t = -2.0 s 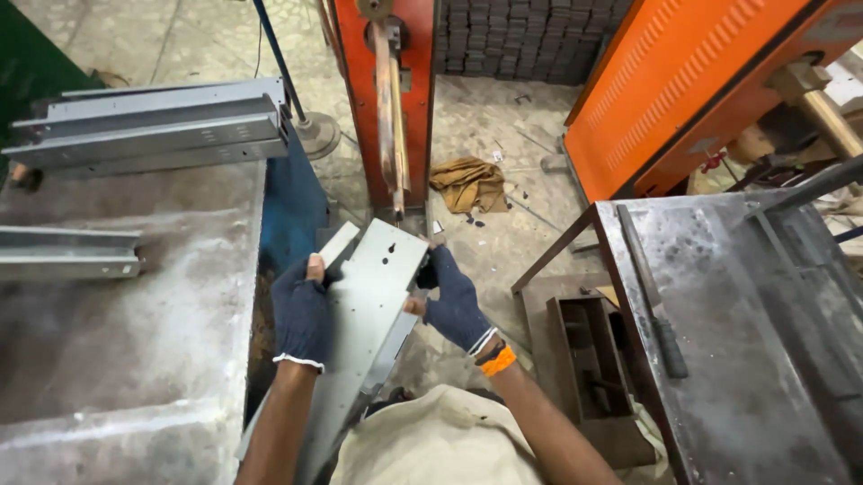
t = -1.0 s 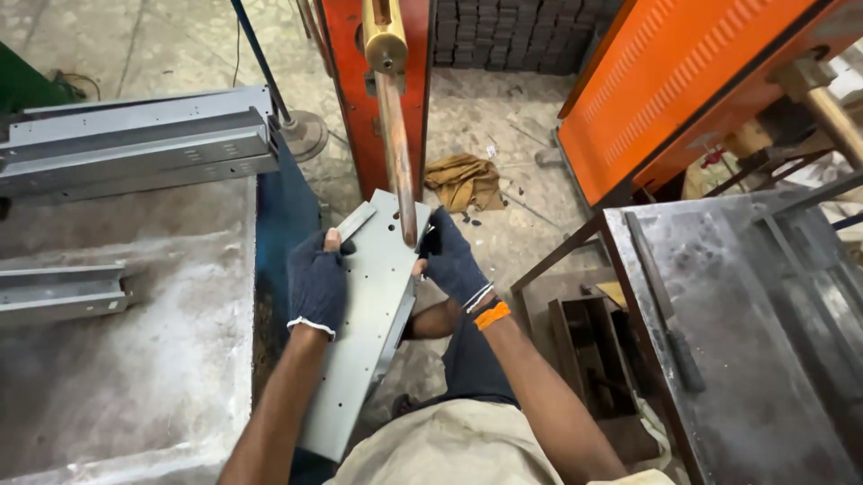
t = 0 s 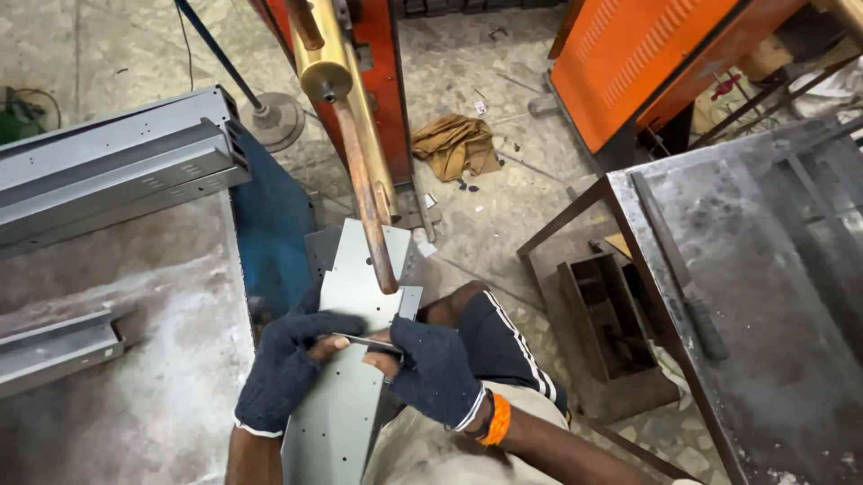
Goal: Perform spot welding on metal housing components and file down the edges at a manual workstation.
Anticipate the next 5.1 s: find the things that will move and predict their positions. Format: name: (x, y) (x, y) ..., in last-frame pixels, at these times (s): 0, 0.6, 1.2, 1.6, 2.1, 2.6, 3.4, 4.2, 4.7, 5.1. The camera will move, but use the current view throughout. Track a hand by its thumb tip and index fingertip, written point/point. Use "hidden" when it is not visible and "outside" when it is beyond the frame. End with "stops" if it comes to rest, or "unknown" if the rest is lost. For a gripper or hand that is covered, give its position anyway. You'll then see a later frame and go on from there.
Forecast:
grey sheet-metal housing frame: (348, 377) (351, 359) (353, 362) (357, 363) (354, 364) (353, 368) (343, 390) stops
thin dark metal strip: (367, 342) (429, 247) (411, 233) (403, 230) hidden hidden hidden hidden (420, 254) (419, 254)
left hand: (345, 343)/(349, 331) (361, 294)/(339, 254) (363, 294)/(337, 258) (363, 290)/(338, 254) (365, 289)/(335, 258) (361, 288)/(337, 255) (353, 309)/(331, 275) (361, 314)/(340, 276) stops
right hand: (366, 359)/(379, 340) (446, 261)/(437, 245) (420, 238)/(413, 226) (413, 232)/(399, 228) (414, 238)/(397, 224) (412, 240)/(397, 224) (408, 263)/(397, 246) (408, 263)/(398, 248) (410, 259)/(408, 250) (412, 257)/(409, 247)

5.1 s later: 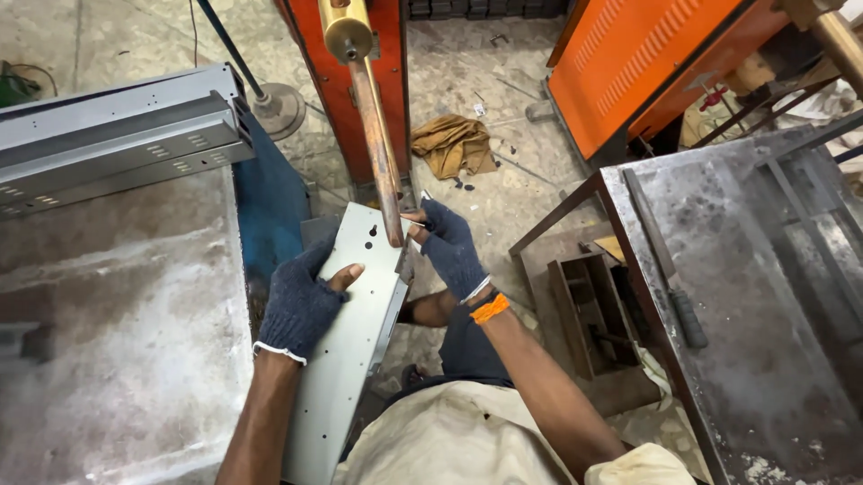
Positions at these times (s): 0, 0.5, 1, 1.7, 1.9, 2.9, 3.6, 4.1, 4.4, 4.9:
grey sheet-metal housing frame: (343, 345) (339, 344) (336, 332) (338, 330) (341, 325) (348, 312) (293, 316) (295, 308) (292, 304) (307, 317)
left hand: (363, 266)/(343, 238) (361, 265)/(347, 241) (356, 258)/(344, 228) (359, 258)/(342, 232) (362, 259)/(340, 225) (370, 239)/(355, 206) (347, 230)/(322, 212) (351, 229)/(320, 203) (345, 226)/(315, 198) (349, 233)/(319, 215)
right hand: (412, 226)/(409, 217) (383, 261)/(403, 220) (387, 260)/(407, 220) (390, 258)/(405, 220) (396, 253)/(407, 216) (400, 239)/(418, 200) (399, 287)/(407, 240) (411, 276)/(413, 242) stops

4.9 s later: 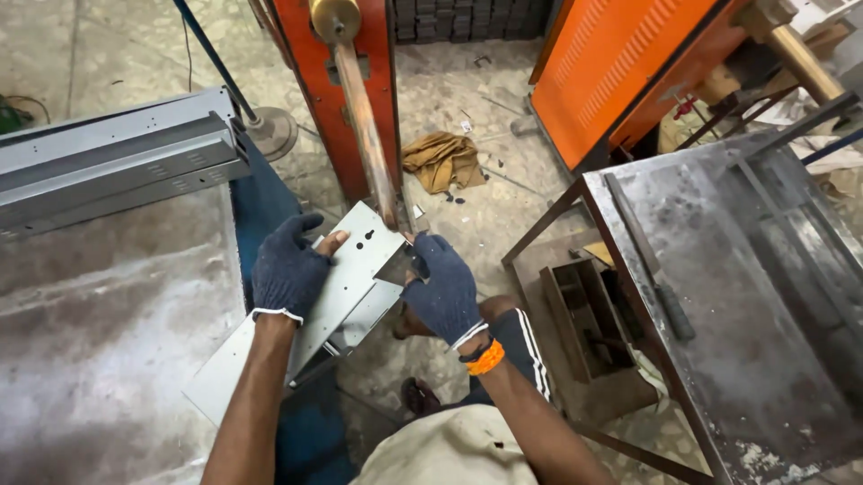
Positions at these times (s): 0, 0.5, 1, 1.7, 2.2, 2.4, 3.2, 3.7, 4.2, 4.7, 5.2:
grey sheet-metal housing frame: (307, 318) (304, 325) (301, 319) (295, 316) (310, 318) (318, 328) (357, 377) (387, 437) (485, 448) (549, 403) (680, 451)
small grey metal bracket: hidden hidden hidden hidden hidden hidden hidden (462, 340) (602, 408) (595, 321) (605, 252)
thin dark metal strip: hidden hidden hidden hidden hidden (411, 246) (448, 287) (555, 343) hidden hidden hidden
left hand: (346, 235)/(316, 220) (346, 240)/(319, 230) (345, 231)/(316, 221) (348, 229)/(322, 216) (347, 230)/(329, 227) (344, 239)/(332, 243) (356, 286)/(351, 288) (462, 343)/(447, 355) (597, 434)/(584, 414) (608, 338)/(597, 342) (621, 261)/(612, 261)
right hand: (411, 273)/(409, 240) (408, 278)/(410, 243) (413, 271)/(406, 234) (416, 283)/(409, 240) (417, 283)/(414, 237) (414, 276)/(411, 235) (451, 290)/(453, 282) (568, 355)/(572, 354) (694, 456)/(680, 441) (629, 467)/(657, 461) (709, 424)/(754, 443)

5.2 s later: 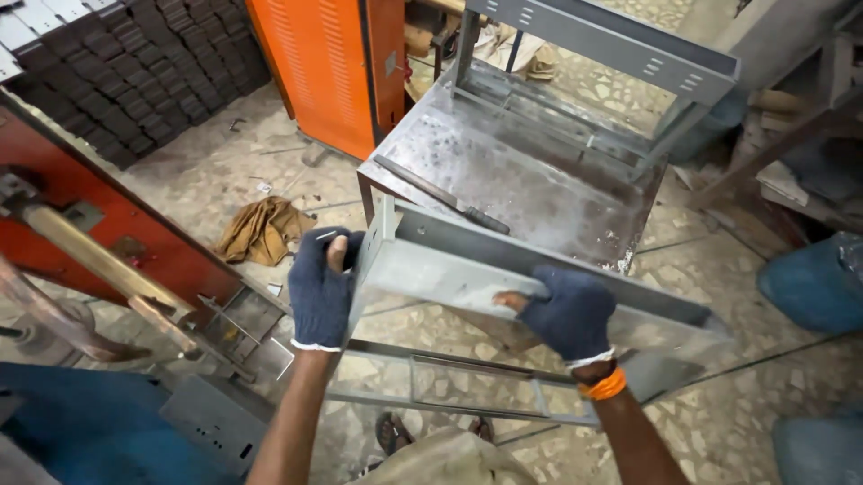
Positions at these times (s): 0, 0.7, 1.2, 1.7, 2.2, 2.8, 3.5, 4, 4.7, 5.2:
grey sheet-metal housing frame: (519, 323) (558, 205) (564, 101) (575, 70) (579, 60) (486, 117) stops
flat metal file with dark handle: (440, 194) (440, 194) (440, 194) (440, 194) (440, 194) (418, 193) (208, 292) (218, 311) (160, 358) (173, 341)
small grey metal bracket: (326, 238) (344, 276) (371, 232) (390, 197) (406, 191) (364, 239) (250, 336) (134, 435) outside (77, 468)
left hand: (339, 237)/(343, 239) (358, 255)/(360, 258) (383, 212)/(385, 219) (405, 180)/(407, 189) (420, 174)/(423, 185) (371, 218)/(369, 215) (36, 417)/(77, 397) (113, 389)/(130, 392) (53, 434)/(69, 441) (50, 422)/(77, 425)
right hand: (494, 298)/(531, 284) (504, 158)/(554, 169) (502, 77)/(519, 68) (506, 44)/(522, 35) (508, 36)/(521, 10) (453, 223)/(453, 212) (297, 275)/(272, 254) (279, 254)/(256, 246) (224, 281)/(211, 285) (234, 272)/(228, 272)

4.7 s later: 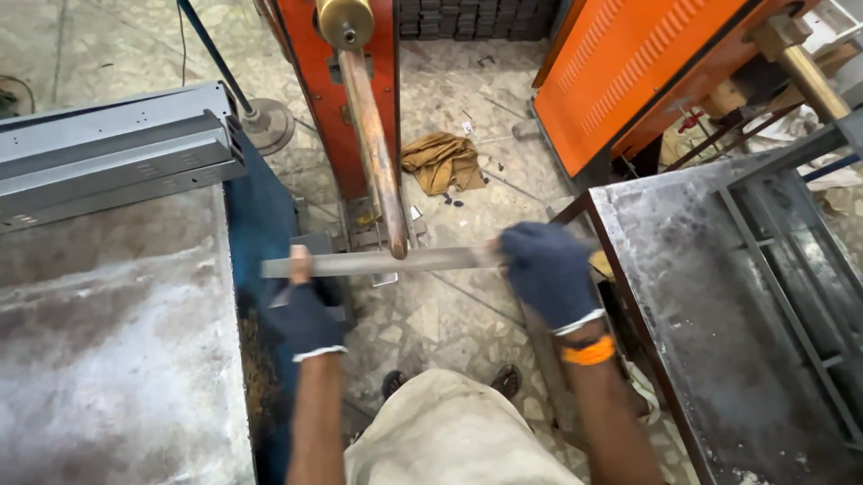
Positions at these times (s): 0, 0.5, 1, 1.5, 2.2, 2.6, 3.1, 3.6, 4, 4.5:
flat metal file with dark handle: (405, 260) (426, 258) (406, 268) (341, 256) (385, 259) (374, 266) (351, 255) (336, 244) (301, 248) (332, 240)
small grey metal bracket: (282, 296) (303, 293) (277, 300) (269, 304) (258, 310) (245, 310) hidden hidden hidden hidden
left hand: (299, 249)/(301, 261) (312, 246)/(320, 259) (290, 254)/(294, 259) (234, 248)/(243, 263) (280, 257)/(285, 262) (263, 261)/(268, 279) (243, 254)/(243, 256) (219, 245)/(220, 243) (187, 252)/(193, 261) (216, 235)/(222, 234)
right hand: (505, 249)/(496, 246) (515, 247)/(513, 244) (504, 272)/(497, 258) (441, 244)/(441, 243) (478, 262)/(482, 251) (474, 261)/(469, 256) (464, 253)/(455, 246) (444, 241)/(448, 220) (428, 238)/(426, 211) (449, 236)/(451, 207)

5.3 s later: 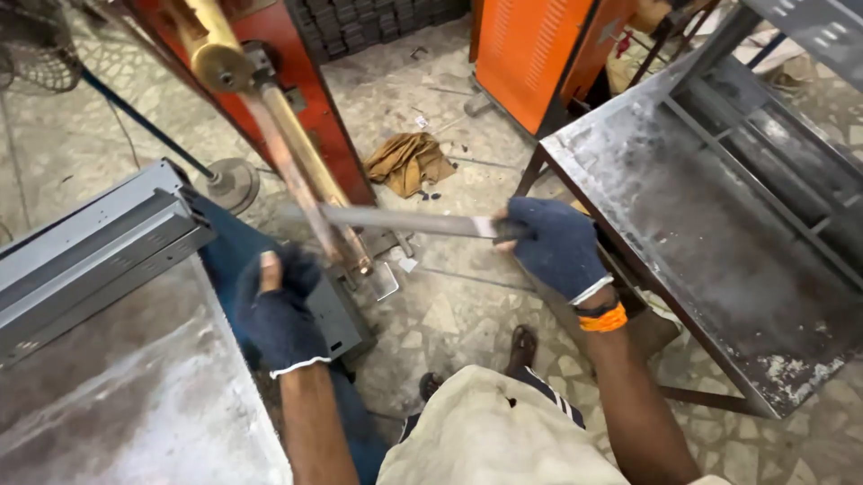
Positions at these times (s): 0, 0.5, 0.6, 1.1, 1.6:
flat metal file with dark handle: (425, 224) (571, 182) (585, 179) (593, 172) (602, 161)
left hand: (274, 259)/(281, 251) (390, 317)/(396, 313) (416, 304)/(425, 299) (499, 203)/(502, 204) (505, 196)/(508, 198)
right hand: (498, 243)/(504, 221) (612, 225)/(626, 204) (620, 220)/(635, 203) (627, 199)/(634, 189) (627, 200)/(638, 188)

